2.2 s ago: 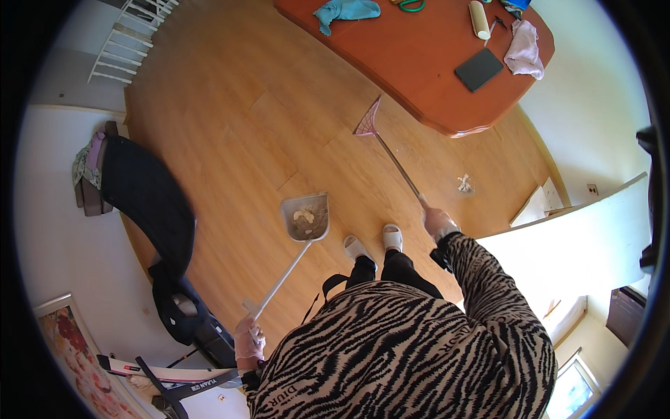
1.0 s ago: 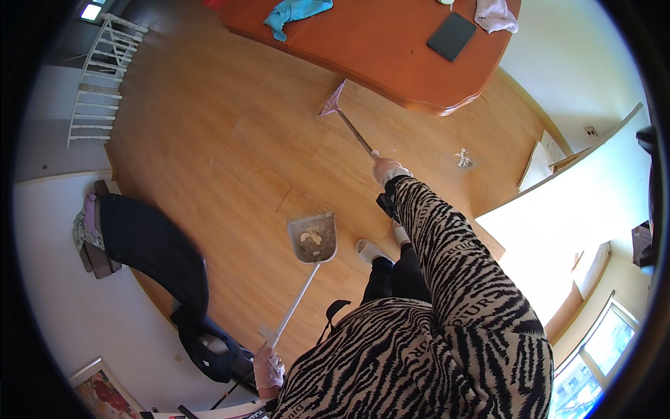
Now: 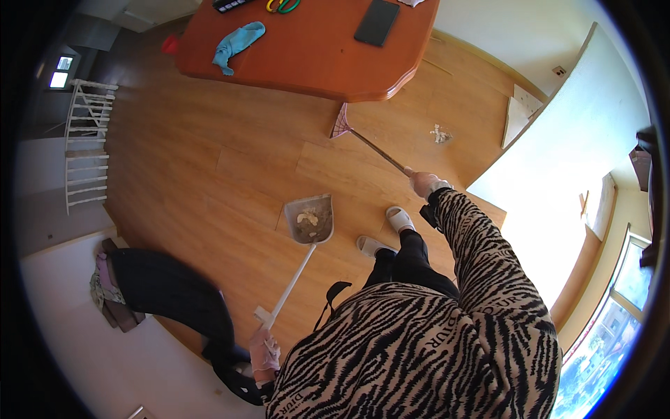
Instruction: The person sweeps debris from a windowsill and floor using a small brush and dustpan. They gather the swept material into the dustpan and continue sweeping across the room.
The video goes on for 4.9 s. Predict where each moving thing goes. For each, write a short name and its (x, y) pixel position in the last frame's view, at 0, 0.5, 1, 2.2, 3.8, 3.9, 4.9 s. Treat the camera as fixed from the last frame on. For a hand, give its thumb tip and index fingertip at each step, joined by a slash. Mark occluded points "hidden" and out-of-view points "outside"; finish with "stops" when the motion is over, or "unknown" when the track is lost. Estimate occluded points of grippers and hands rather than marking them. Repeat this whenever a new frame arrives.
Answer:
pink broom with long metal handle: (365, 141) (406, 150) (443, 165) (461, 144) (465, 116) (462, 112) (466, 64)
gray long-handled dustpan: (311, 228) (315, 238) (315, 225) (329, 191) (344, 190) (340, 192) (352, 175)
left hand: (266, 332)/(267, 326) (267, 324)/(268, 328) (261, 299)/(261, 306) (260, 276)/(260, 287) (283, 279)/(278, 274) (279, 280)/(274, 276) (273, 268)/(272, 270)
right hand: (412, 178)/(409, 172) (444, 199)/(444, 188) (454, 236)/(455, 239) (449, 206)/(455, 209) (478, 178)/(476, 165) (474, 171)/(473, 156) (480, 117)/(479, 102)

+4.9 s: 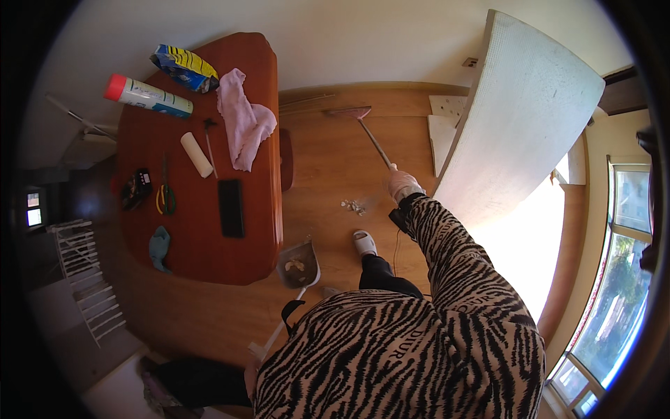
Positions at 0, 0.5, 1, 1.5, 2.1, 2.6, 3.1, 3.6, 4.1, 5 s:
pink broom with long metal handle: (370, 134) (399, 144) (397, 141) (431, 133) (450, 126) (452, 121) (439, 123) (430, 126) (434, 122) (425, 126)
gray long-handled dustpan: (300, 272) (301, 264) (306, 262) (300, 249) (299, 232) (299, 230) (298, 230) (298, 227) stops
left hand: (260, 361)/(260, 362) (252, 359)/(252, 365) (264, 365)/(264, 369) (252, 352)/(252, 356) (247, 326)/(252, 333) (240, 314)/(246, 315) (238, 316)/(240, 317) (241, 302)/(243, 303) stops
right hand: (396, 182)/(394, 166) (426, 187)/(425, 175) (433, 204)/(439, 205) (419, 195)/(420, 196) (415, 171)/(421, 171) (417, 165)/(422, 164) (416, 163)/(414, 164) (412, 183)/(410, 182) (412, 162)/(413, 165) (409, 172)/(410, 179)

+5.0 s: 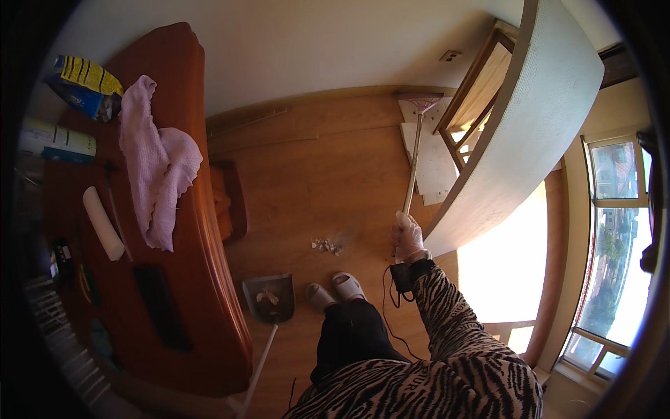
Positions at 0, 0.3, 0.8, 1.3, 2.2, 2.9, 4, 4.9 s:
pink broom with long metal handle: (416, 147) (411, 160) (410, 160) (396, 170) (405, 181) (393, 211) (342, 223) (345, 241)
gray long-handled dustpan: (271, 306) (271, 310) (271, 313) (272, 312) (304, 345) (307, 353) (293, 369) (295, 365)
left hand: (238, 418)/(240, 413) (238, 416)/(240, 411) (237, 413)/(242, 410) (239, 414)/(245, 411) (295, 402)/(300, 401) (312, 396)/(317, 396) outside outside
right hand: (400, 215)/(403, 224) (407, 240)/(407, 246) (412, 220)/(415, 226) (412, 236)/(419, 243) (439, 221)/(443, 222) (383, 238)/(382, 237) (401, 257)/(396, 250) (414, 255)/(405, 242)

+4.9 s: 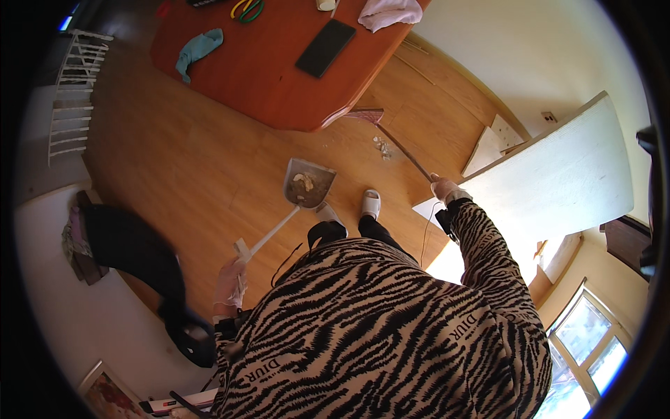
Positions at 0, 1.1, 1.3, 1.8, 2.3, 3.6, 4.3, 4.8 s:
pink broom with long metal handle: (397, 144) (363, 155) (335, 150) (395, 145) (366, 170) (366, 164) (388, 184) (395, 152)
gray long-handled dustpan: (307, 191) (299, 198) (301, 197) (288, 201) (282, 198) (296, 179) (299, 195) (309, 149)
left hand: (241, 264)/(247, 256) (243, 265)/(247, 257) (239, 266)/(243, 259) (228, 274)/(231, 268) (219, 278)/(221, 274) (218, 263)/(223, 256) (228, 263)/(232, 258) (236, 188)/(238, 186)
right hand: (434, 183)/(432, 175) (415, 180)/(416, 177) (390, 164)/(384, 158) (460, 147)/(451, 142) (422, 214)/(415, 212) (416, 199)/(422, 201) (427, 233)/(429, 241) (400, 206)/(395, 194)

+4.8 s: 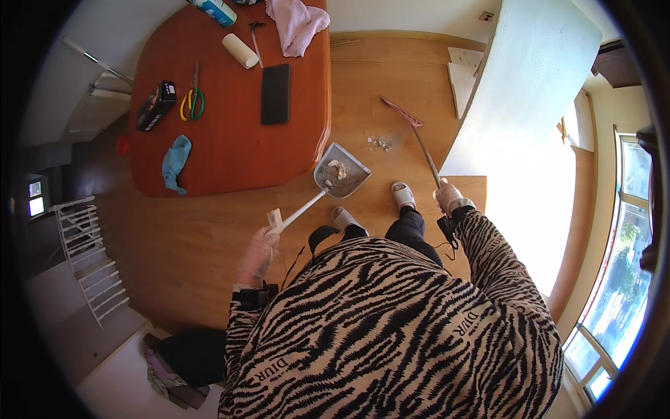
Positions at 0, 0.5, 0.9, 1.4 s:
pink broom with long metal handle: (423, 148) (394, 151) (388, 149) (367, 159)
gray long-handled dustpan: (338, 177) (311, 175) (300, 176) (300, 179)
left hand: (278, 236)/(279, 231) (268, 220)/(270, 216) (274, 204)/(269, 207) (278, 200)/(277, 203)
right hand: (439, 202)/(431, 191) (422, 201)/(425, 184) (397, 207)/(406, 203) (386, 208)/(390, 187)

